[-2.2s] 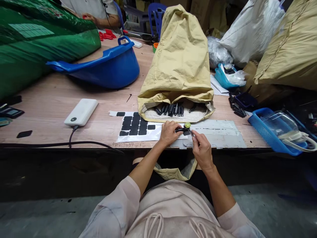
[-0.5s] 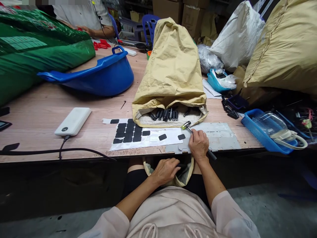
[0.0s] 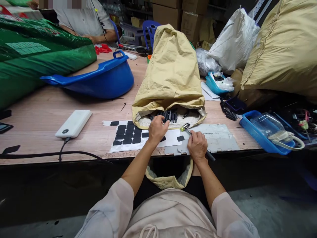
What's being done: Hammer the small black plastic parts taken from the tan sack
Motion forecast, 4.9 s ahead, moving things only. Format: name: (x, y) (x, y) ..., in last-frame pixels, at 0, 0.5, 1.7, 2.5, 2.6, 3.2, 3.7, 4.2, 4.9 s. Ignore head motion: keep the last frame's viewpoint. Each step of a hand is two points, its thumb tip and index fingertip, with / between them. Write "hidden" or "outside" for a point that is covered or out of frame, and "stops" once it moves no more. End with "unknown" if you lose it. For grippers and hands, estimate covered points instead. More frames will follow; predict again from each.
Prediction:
small black plastic part: (165, 118) (174, 127) (177, 136) (178, 134) (179, 134) (183, 146) hidden hidden hidden
small black plastic part: hidden hidden hidden hidden hidden hidden hidden (153, 118) (178, 137)
left hand: (168, 122)/(166, 121) (170, 130)/(171, 127) (176, 138)/(176, 135) (175, 134)/(175, 136) (174, 133)/(174, 137) (179, 143)/(177, 148) (163, 126)/(161, 127) (153, 123)/(151, 125) (175, 140)/(177, 137)
right hand: (192, 136)/(190, 131) (191, 136)/(190, 131) (189, 142)/(185, 135) (194, 133)/(192, 129) stops

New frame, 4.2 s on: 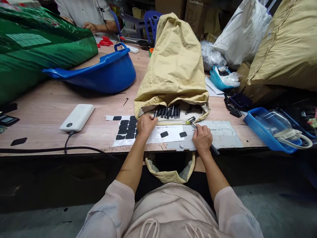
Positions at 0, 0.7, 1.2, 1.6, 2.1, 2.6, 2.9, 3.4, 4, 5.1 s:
small hammer with yellow-green tip: (198, 131) (198, 131) (196, 134) (189, 137) (189, 136) (199, 131) (199, 131) (199, 131) (198, 131) (193, 136)
small black plastic part: (156, 114) (181, 134) (180, 132) (179, 131) (179, 131) (181, 128) (183, 137) hidden hidden hidden
small black plastic part: hidden hidden hidden hidden hidden hidden hidden hidden (157, 114) (178, 130)
left hand: (156, 118)/(154, 120) (178, 136)/(179, 133) (177, 134)/(177, 131) (177, 133)/(178, 131) (178, 133)/(177, 131) (176, 127)/(175, 133) (180, 136)/(178, 140) (176, 140)/(176, 137) (158, 118)/(157, 115) (177, 133)/(178, 130)
right hand: (197, 130)/(196, 125) (197, 130)/(196, 125) (196, 134)/(193, 128) (192, 138)/(188, 131) (190, 136)/(186, 130) (198, 130)/(197, 125) (198, 130)/(197, 125) (197, 130)/(197, 125) (197, 130)/(197, 126) (193, 136)/(190, 129)

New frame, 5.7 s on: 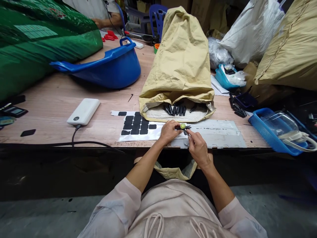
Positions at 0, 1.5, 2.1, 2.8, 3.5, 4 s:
small hammer with yellow-green tip: (189, 135) (202, 127) (203, 127) (203, 127) (194, 134) (203, 128)
small black plastic part: hidden hidden (167, 108) (183, 129) (183, 129) (183, 125)
left hand: (181, 130)/(181, 128) (181, 152)/(180, 153) (167, 112)/(165, 112) (183, 130)/(183, 128) (183, 130)/(183, 128) (181, 125)/(181, 128)
right hand: (191, 136)/(187, 129) (201, 126)/(200, 120) (201, 126)/(200, 121) (202, 126)/(200, 120) (195, 135)/(191, 128) (201, 127)/(199, 121)

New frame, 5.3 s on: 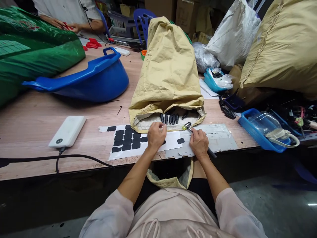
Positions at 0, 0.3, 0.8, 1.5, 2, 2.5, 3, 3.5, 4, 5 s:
small hammer with yellow-green tip: (195, 136) (194, 135) (193, 136) (193, 135) (189, 144) (183, 144) (196, 131) stops
small black plastic part: hidden (162, 118) (174, 137) (173, 138) (175, 138) (175, 137) (176, 138) (177, 141) hidden hidden
left hand: (165, 126)/(165, 128) (163, 119)/(161, 119) (175, 140)/(175, 137) (175, 140)/(175, 137) (176, 139)/(176, 137) (177, 139)/(176, 137) (175, 140)/(175, 137) (177, 145)/(177, 142) (178, 147)/(177, 143) (176, 139)/(176, 137)
right hand: (193, 134)/(192, 130) (193, 135)/(192, 131) (191, 134)/(191, 132) (192, 134)/(190, 130) (189, 146)/(185, 139) (185, 145)/(181, 139) (194, 129)/(194, 125) stops

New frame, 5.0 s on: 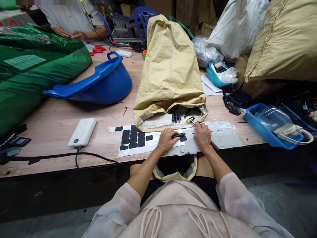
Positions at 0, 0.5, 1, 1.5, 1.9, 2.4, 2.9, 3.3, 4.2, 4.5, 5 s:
small hammer with yellow-green tip: (198, 130) (191, 136) (186, 140) (197, 131) (197, 131) (197, 131) (197, 131) (197, 131) (191, 139) (190, 141) (190, 138)
small black plastic part: (178, 136) (178, 135) (177, 134) (179, 134) (179, 134) (182, 154) hidden hidden hidden hidden hidden
small black plastic part: hidden hidden hidden hidden hidden hidden hidden (171, 117) (178, 136) stops
left hand: (178, 137)/(178, 135) (177, 137)/(178, 134) (178, 137)/(178, 134) (176, 133)/(177, 136) (175, 131)/(174, 138) (181, 157)/(180, 157) (174, 130)/(175, 131) (170, 121)/(169, 121) (178, 137)/(179, 135) stops
right hand: (196, 127)/(195, 123) (191, 138)/(187, 131) (188, 140)/(183, 134) (196, 129)/(194, 124) (195, 129)/(193, 124) (194, 129)/(193, 124) (194, 130)/(193, 124) (194, 130)/(193, 125) (192, 139)/(187, 131) (192, 141)/(187, 134) (190, 138)/(186, 131)

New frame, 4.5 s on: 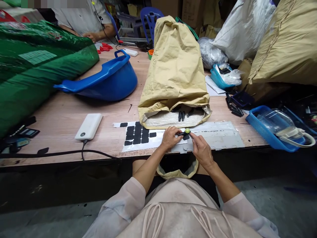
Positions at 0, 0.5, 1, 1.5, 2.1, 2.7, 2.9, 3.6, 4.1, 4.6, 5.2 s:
small hammer with yellow-green tip: (193, 139) (193, 137) (201, 130) (200, 131) (200, 131) (201, 131) (201, 131) (201, 131) (195, 137) (191, 138) (202, 130)
small black plastic part: (181, 134) (183, 134) (183, 133) (187, 140) hidden hidden hidden hidden hidden hidden hidden
small black plastic part: hidden hidden hidden hidden hidden (179, 116) (179, 118) (181, 134) stops
left hand: (181, 136)/(182, 133) (182, 136)/(182, 133) (181, 135)/(181, 134) (183, 142)/(184, 141) (180, 134)/(180, 135) (178, 119)/(177, 120) (178, 122)/(178, 121) (182, 136)/(181, 133) (182, 135)/(182, 133) (182, 135)/(182, 133) (180, 137)/(181, 132)
right hand: (195, 140)/(190, 132) (194, 136)/(190, 130) (200, 129)/(197, 124) (199, 130)/(197, 124) (199, 130)/(197, 124) (198, 130)/(197, 124) (198, 130)/(197, 124) (199, 129)/(197, 124) (196, 137)/(192, 130) (192, 139)/(187, 133) (200, 129)/(197, 124)

